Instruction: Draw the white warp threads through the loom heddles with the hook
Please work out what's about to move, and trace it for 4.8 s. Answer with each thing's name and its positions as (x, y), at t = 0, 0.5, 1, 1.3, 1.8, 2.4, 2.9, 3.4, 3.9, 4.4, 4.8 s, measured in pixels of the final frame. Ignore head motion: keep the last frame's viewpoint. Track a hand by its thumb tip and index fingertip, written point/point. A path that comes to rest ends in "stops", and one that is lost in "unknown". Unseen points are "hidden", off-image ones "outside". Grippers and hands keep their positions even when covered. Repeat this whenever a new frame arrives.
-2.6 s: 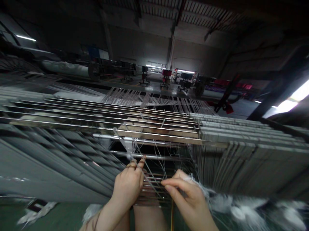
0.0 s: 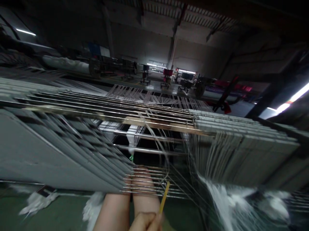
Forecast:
bunch of white warp threads: hidden (206, 198) (206, 198) (189, 165) (192, 161) (195, 175) (195, 173) (190, 171) (198, 176) (194, 174) (187, 169)
bunch of thin grey heddles: (159, 146) (159, 146) (159, 146) (151, 160) (147, 162) (147, 155) (146, 158) (144, 159) (141, 157) (146, 161) (142, 158)

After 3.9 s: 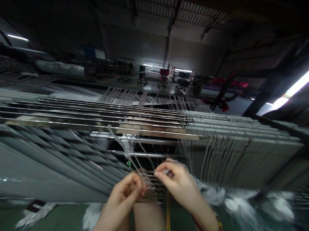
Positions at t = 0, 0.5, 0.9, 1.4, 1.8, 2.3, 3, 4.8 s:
yellow-handled threading hook: (168, 212) (168, 212) (168, 212) (168, 212) (168, 212) (168, 212) (168, 212) (138, 192)
bunch of white warp threads: (196, 182) (191, 180) (184, 175) (186, 178) (181, 196) (187, 176) (181, 172) (178, 202)
bunch of thin grey heddles: (138, 162) (143, 166) (138, 163) (143, 159) (155, 157) (142, 165) (136, 165) hidden
left hand: (144, 182)/(143, 191) (139, 163)/(143, 154) (133, 168)/(131, 162) (141, 197)/(146, 192) (132, 199)/(133, 183) (147, 196)/(155, 195) (137, 161)/(139, 159) (131, 211)/(135, 213)
right hand: (157, 172)/(154, 175) (162, 177)/(154, 176) (154, 178)/(146, 178) (153, 180)/(151, 183) (185, 178)/(181, 178) (162, 165)/(156, 162) (152, 163)/(145, 160) (150, 216)/(138, 208)

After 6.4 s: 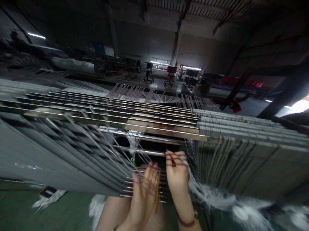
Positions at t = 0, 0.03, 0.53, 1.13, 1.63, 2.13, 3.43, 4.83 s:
yellow-handled threading hook: (158, 191) (172, 196) stops
bunch of white warp threads: (193, 182) (192, 181) (197, 177) (202, 180) (195, 174) (193, 167) (181, 185) (191, 175)
bunch of thin grey heddles: (104, 148) (123, 154) (142, 158) (138, 161) (137, 158) (144, 160) (139, 159) (141, 160)
left hand: (135, 173)/(154, 165) (140, 172)/(161, 164) (145, 155)/(147, 153) (146, 156)/(144, 149) (151, 166)/(154, 167) (143, 158)/(146, 152) (156, 192)/(148, 170) (142, 153)/(145, 148)
right hand: (169, 156)/(164, 154) (168, 153)/(164, 151) (166, 151)/(163, 151) (166, 149)/(164, 151) (157, 155)/(155, 154) (166, 159)/(160, 157) (180, 167)/(177, 165) (160, 152)/(154, 150)

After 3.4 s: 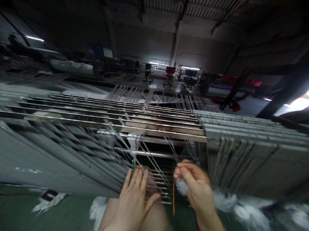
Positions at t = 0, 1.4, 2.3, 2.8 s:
bunch of white warp threads: (182, 186) (193, 176) (194, 177) (198, 183)
left hand: (157, 194)/(149, 171) (143, 155)/(146, 150) (150, 170)/(152, 172) (143, 158)/(145, 156)
right hand: (181, 168)/(178, 166) (161, 153)/(155, 152) (156, 158)/(153, 158) (166, 158)/(163, 156)

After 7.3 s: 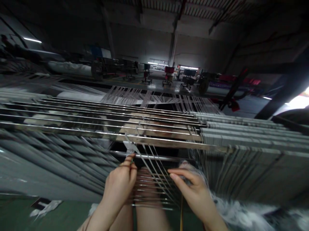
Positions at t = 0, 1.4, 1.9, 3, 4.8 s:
bunch of white warp threads: (198, 173) (192, 180) (199, 185) (200, 185) (211, 193)
bunch of thin grey heddles: (154, 167) (160, 157) (155, 168) (156, 168) (156, 165)
left hand: (134, 164)/(136, 156) (157, 208)/(163, 220) (139, 162)/(144, 154) (143, 160)/(145, 154) (170, 223)/outside
right hand: (172, 174)/(168, 172) (162, 182)/(155, 184) (176, 193)/(169, 192) (175, 191)/(165, 182) (185, 173)/(181, 169)

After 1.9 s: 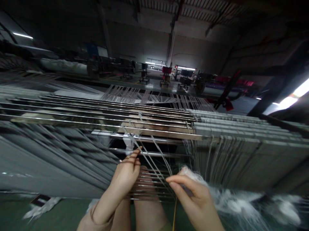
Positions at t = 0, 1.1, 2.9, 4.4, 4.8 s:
bunch of white warp threads: (194, 176) (195, 177) (205, 185) (191, 172) (191, 171)
left hand: (138, 159)/(142, 151) (142, 157)/(144, 151) (168, 214)/(164, 228) (133, 158)/(134, 151) (139, 160)/(141, 153)
right hand: (173, 185)/(166, 185) (172, 183)/(163, 176) (182, 168)/(178, 165) (169, 171)/(165, 169) (168, 171)/(164, 170)

